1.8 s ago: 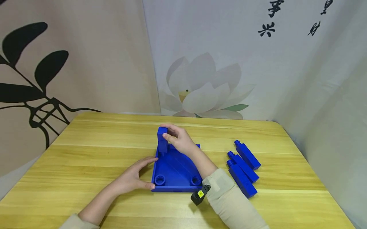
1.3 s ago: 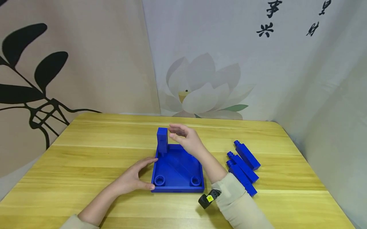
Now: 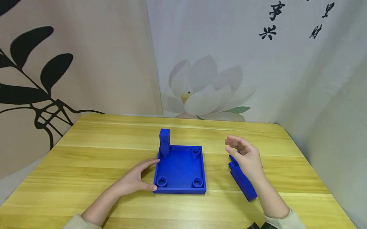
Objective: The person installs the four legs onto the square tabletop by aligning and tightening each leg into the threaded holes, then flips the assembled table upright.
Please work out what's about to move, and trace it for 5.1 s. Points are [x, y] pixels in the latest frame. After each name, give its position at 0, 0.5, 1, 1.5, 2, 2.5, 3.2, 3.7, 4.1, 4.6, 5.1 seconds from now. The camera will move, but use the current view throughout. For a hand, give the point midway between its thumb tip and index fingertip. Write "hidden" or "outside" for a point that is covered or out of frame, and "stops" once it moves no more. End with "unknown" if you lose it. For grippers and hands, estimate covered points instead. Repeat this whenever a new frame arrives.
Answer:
blue square table leg with threaded tip: [249, 158] [249, 158] [249, 158] [249, 158] [249, 158] [250, 157] [251, 157] [254, 155] [257, 151] [255, 148] [250, 144]
right hand: [224, 142] [242, 148] [251, 150] [251, 154] [250, 157] [249, 159] [251, 159] [255, 155] [258, 152] [257, 148] [250, 139]

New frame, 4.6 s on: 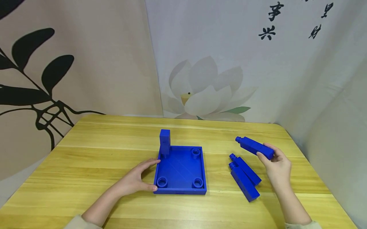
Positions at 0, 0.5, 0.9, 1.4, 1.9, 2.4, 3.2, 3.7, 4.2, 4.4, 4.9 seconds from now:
blue square table leg with threaded tip: [255, 148] [250, 144] [242, 138] [231, 135] [222, 133] [215, 133] [202, 138] [200, 140] stops
right hand: [257, 148] [250, 139] [244, 134] [230, 130] [220, 126] [212, 124] [198, 127] [196, 129] stops

